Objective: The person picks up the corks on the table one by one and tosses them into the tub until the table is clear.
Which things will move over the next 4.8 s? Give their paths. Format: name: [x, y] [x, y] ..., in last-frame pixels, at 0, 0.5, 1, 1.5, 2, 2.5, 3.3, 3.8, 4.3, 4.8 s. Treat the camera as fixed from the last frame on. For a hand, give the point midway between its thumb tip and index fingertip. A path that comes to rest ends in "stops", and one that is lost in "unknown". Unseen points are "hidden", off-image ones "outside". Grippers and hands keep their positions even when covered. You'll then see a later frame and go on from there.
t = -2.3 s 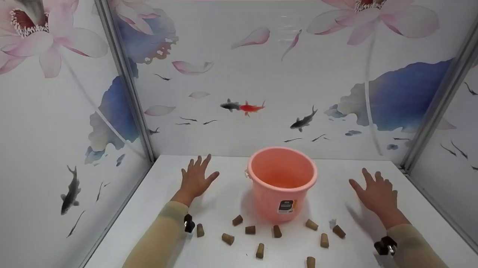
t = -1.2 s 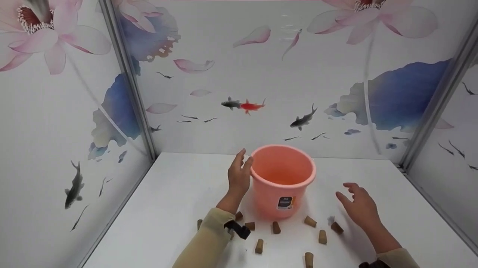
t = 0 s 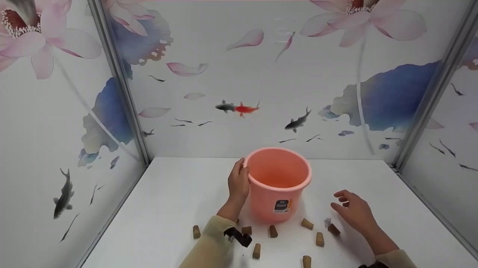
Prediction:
brown cork: [334, 230] [334, 230] [334, 230] [334, 230] [334, 230] [334, 230] [336, 233] [340, 231] [335, 229] [339, 214]
right hand: [335, 201] [330, 208] [331, 213] [330, 220] [329, 223] [330, 225] [332, 227] [335, 224] [330, 223] [334, 208]

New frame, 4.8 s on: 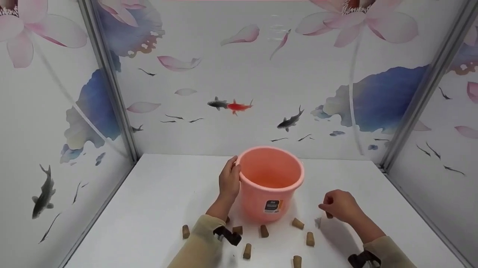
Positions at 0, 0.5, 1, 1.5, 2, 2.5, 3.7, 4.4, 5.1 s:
brown cork: [329, 214] [329, 200] [327, 180] [315, 173] [306, 165] [295, 163] [283, 159] hidden hidden
right hand: [324, 208] [324, 194] [324, 175] [313, 166] [304, 159] [295, 157] [283, 154] [286, 154] [307, 156]

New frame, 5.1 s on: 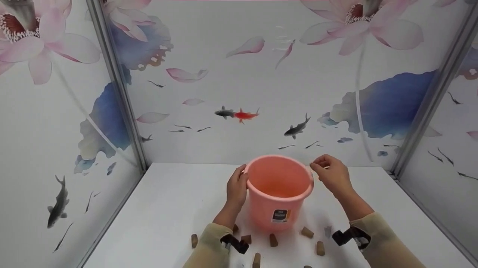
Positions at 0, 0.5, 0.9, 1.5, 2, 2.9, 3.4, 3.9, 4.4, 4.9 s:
right hand: [315, 164] [323, 175] [326, 190] [330, 203] [330, 213] [328, 229] [326, 233] [322, 238] [321, 241] [318, 246]

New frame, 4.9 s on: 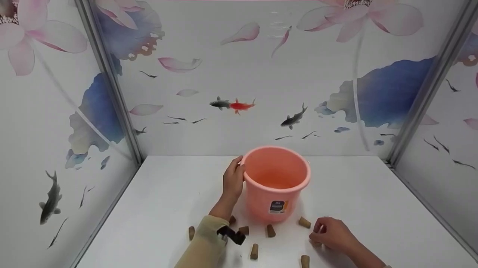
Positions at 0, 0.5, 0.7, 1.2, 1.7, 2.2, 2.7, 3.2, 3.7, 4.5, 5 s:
brown cork: [315, 241] [315, 242] [315, 242] [316, 241] [319, 237] [322, 230] [324, 221] [326, 207] hidden hidden hidden
right hand: [315, 235] [314, 235] [315, 235] [316, 235] [317, 231] [320, 224] [321, 214] [325, 201] [323, 187] [323, 165] [321, 156]

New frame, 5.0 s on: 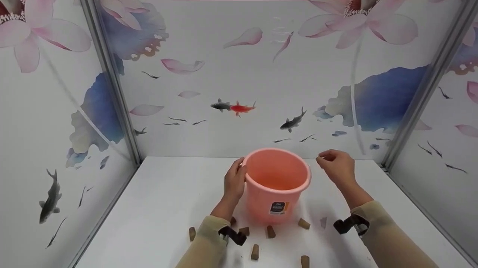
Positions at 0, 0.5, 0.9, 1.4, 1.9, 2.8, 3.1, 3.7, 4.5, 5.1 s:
right hand: [320, 158] [310, 148] [298, 151] [291, 155] [289, 156] [292, 157] [299, 158] [318, 161] [325, 176] [318, 185]

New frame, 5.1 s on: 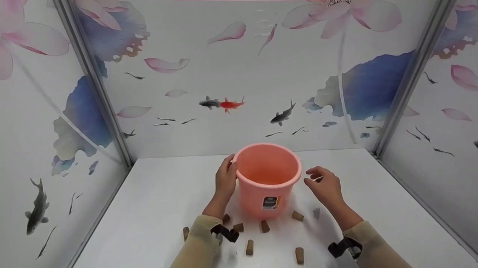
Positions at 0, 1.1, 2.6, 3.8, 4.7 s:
right hand: [309, 177] [307, 188] [297, 205] [294, 213] [294, 215]

